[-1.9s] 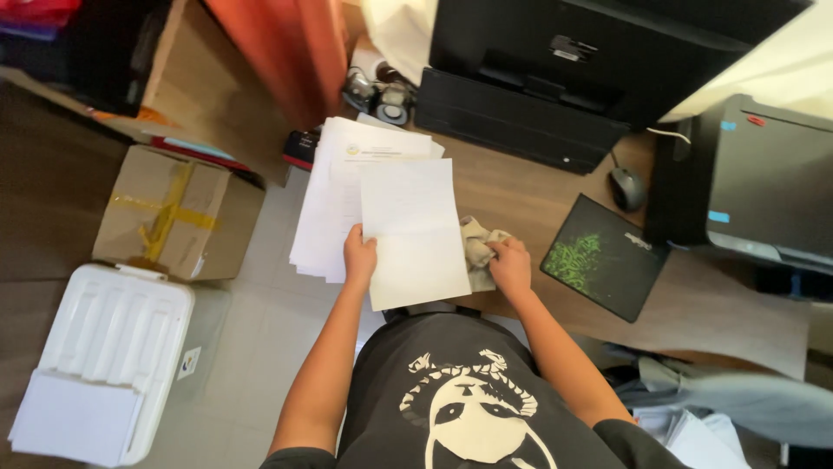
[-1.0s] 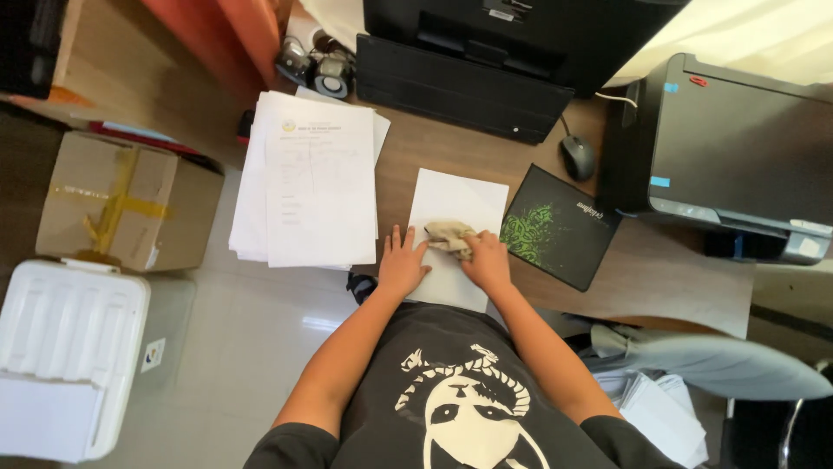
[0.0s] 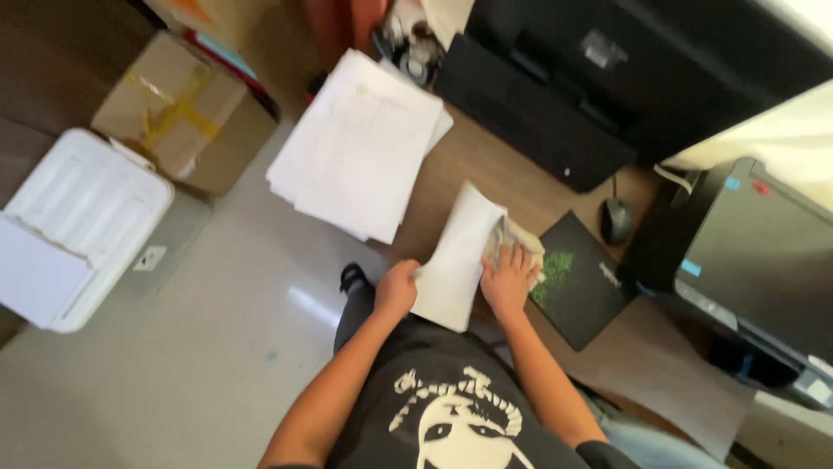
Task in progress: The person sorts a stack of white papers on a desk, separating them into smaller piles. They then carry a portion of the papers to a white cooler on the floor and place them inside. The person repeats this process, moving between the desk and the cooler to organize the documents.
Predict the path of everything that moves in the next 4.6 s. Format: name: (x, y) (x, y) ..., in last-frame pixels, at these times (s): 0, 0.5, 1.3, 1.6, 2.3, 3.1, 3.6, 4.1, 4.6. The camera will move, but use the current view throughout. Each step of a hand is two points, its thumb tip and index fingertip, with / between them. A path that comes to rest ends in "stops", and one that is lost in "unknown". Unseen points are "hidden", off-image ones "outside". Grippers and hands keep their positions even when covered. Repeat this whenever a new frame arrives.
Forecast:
beige cloth: (515, 244) (519, 281) (543, 300) stops
sheaf of white papers: (458, 257) (382, 227) (360, 225) (367, 248) (353, 244) (343, 232) (374, 255) (372, 256) (353, 262)
letterhead sheet: (368, 154) (368, 154) (423, 170) (409, 165) (434, 202) (434, 212) (439, 192) (342, 268) (345, 270)
left hand: (411, 275)/(417, 263) (340, 258)/(336, 245) (320, 258)/(320, 253) (328, 258)/(332, 253) (319, 253)/(319, 243) (309, 248)/(308, 232) (338, 252)/(339, 244) (338, 262)/(329, 244) (318, 273)/(308, 255)
right hand: (484, 260)/(504, 244) (467, 258)/(489, 250) (429, 249)/(452, 239) (442, 247)/(448, 245) (468, 257)/(473, 259) (482, 258)/(481, 250) (527, 240)/(538, 228) (413, 294)/(429, 267) (421, 251)/(454, 238)

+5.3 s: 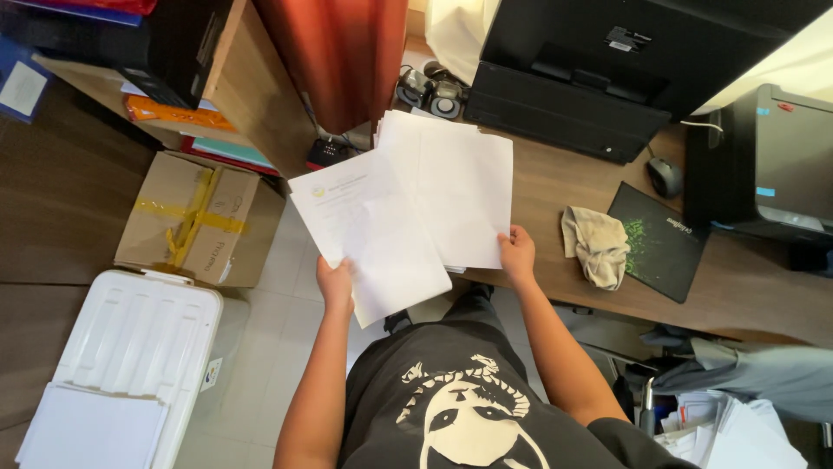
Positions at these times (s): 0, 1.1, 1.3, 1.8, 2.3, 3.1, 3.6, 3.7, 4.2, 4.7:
sheaf of white papers: (370, 237) (390, 245) (415, 239) (382, 223) (371, 225) (399, 226) (414, 228) (420, 231) (441, 177) (410, 187)
white paper sheet: (462, 198) (446, 200) (420, 233) (382, 223) (371, 225) (399, 226) hidden hidden hidden hidden
white paper sheet: hidden hidden hidden (451, 174) (451, 196) (561, 142) (418, 226) (420, 231) hidden hidden
left hand: (348, 260)/(340, 251) (373, 240)/(377, 230) (384, 241)/(379, 232) (356, 251)/(349, 236) (350, 254)/(342, 239) (369, 234)/(359, 229) (389, 229)/(383, 223) (392, 241)/(385, 224) (399, 216)/(395, 203) (374, 223)/(375, 222)
right hand: (499, 233)/(500, 231) (494, 235)/(505, 210) (460, 258)/(470, 231) (459, 228)/(482, 211) (487, 241)/(500, 230) (553, 218)/(562, 210) (470, 260)/(472, 230) (468, 262)/(470, 235) (473, 208)/(473, 198) (467, 240)/(467, 214)

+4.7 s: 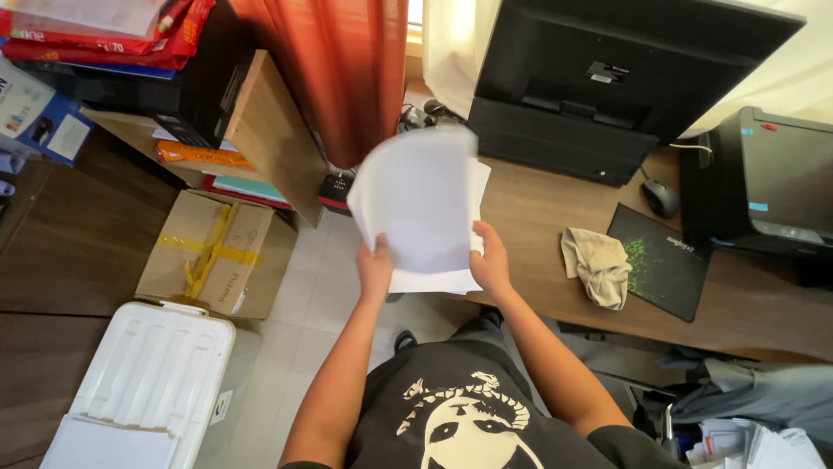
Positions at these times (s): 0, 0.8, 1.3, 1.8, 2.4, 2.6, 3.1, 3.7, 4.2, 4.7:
sheaf of white papers: (416, 199) (399, 239) (400, 246) (401, 250) (397, 246) (377, 242) (368, 237) (367, 239) (368, 242) (379, 247)
white paper sheet: hidden (489, 200) (554, 176) (405, 248) (397, 246) hidden hidden hidden hidden hidden
white paper sheet: hidden hidden hidden hidden (457, 211) (456, 219) (455, 248) (454, 242) (460, 236) (464, 224)
left hand: (382, 235)/(384, 235) (373, 262)/(365, 249) (373, 261)/(366, 252) (363, 262)/(368, 251) (360, 263)/(350, 249) (348, 265)/(345, 253) (349, 267)/(347, 257) (346, 268)/(346, 260) (347, 270)/(346, 262) (352, 272)/(351, 263)
right hand: (474, 251)/(474, 225) (506, 243)/(510, 240) (553, 231)/(565, 225) (452, 268)/(462, 239) (456, 265)/(477, 248) (478, 268)/(489, 254) (472, 292)/(472, 289) (471, 252)/(470, 251) (495, 245)/(488, 245) (477, 245)/(476, 238)

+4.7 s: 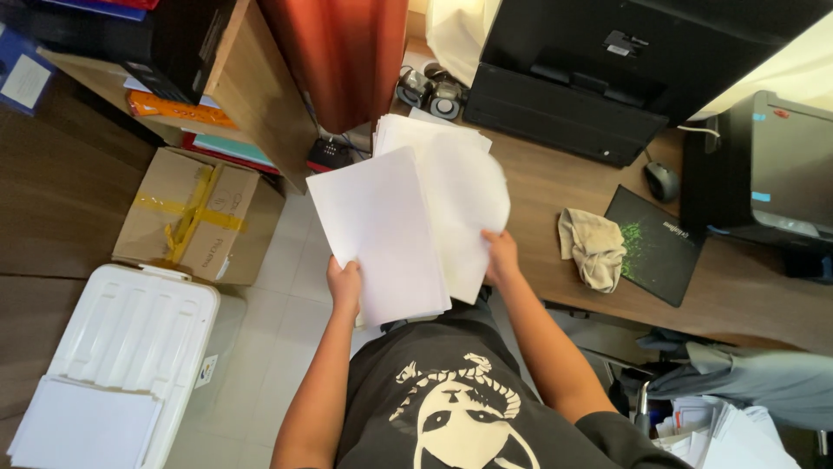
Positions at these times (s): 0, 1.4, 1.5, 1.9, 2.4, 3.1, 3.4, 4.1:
sheaf of white papers: (381, 236) (394, 234) (397, 235) (418, 240) (427, 232) (437, 181) (443, 169) (439, 175)
white paper sheet: (469, 208) (514, 192) (543, 165) (428, 236) (427, 232) hidden hidden hidden
left hand: (354, 263)/(353, 253) (366, 248)/(362, 241) (368, 249)/(365, 241) (373, 247)/(377, 237) (394, 252)/(384, 227) (399, 214)/(391, 198) (395, 207)/(391, 195) (393, 217)/(389, 207)
right hand: (483, 230)/(482, 223) (539, 212)/(543, 202) (553, 205)/(560, 194) (468, 233)/(477, 202) (458, 236)/(471, 209) (472, 190)/(474, 171) (490, 179)/(489, 164) (464, 176)/(463, 164)

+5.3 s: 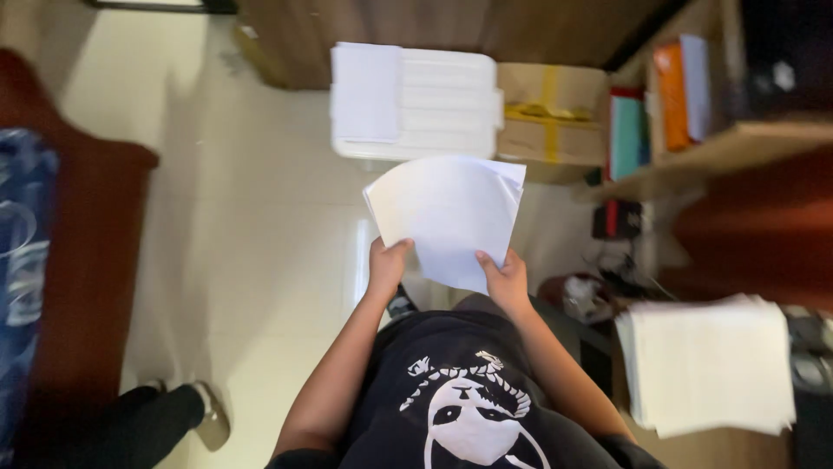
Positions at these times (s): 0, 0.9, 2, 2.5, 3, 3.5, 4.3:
sheaf of white papers: (446, 216) (359, 120) (367, 113) (369, 115) (376, 97) (388, 87) (370, 120)
stack of white papers: (367, 92) (367, 92) (367, 92) (375, 87) (388, 123) (403, 94) (376, 87)
left hand: (409, 241)/(409, 234) (328, 140)/(324, 131) (348, 126)/(326, 117) (349, 120)/(339, 115) (345, 92)/(337, 83) (349, 94)/(337, 77) (358, 129)/(333, 119)
right hand: (480, 253)/(485, 245) (397, 129)/(398, 112) (391, 124)/(408, 110) (391, 121)/(403, 114) (395, 98)/(399, 90) (410, 110)/(410, 103) (382, 130)/(406, 116)

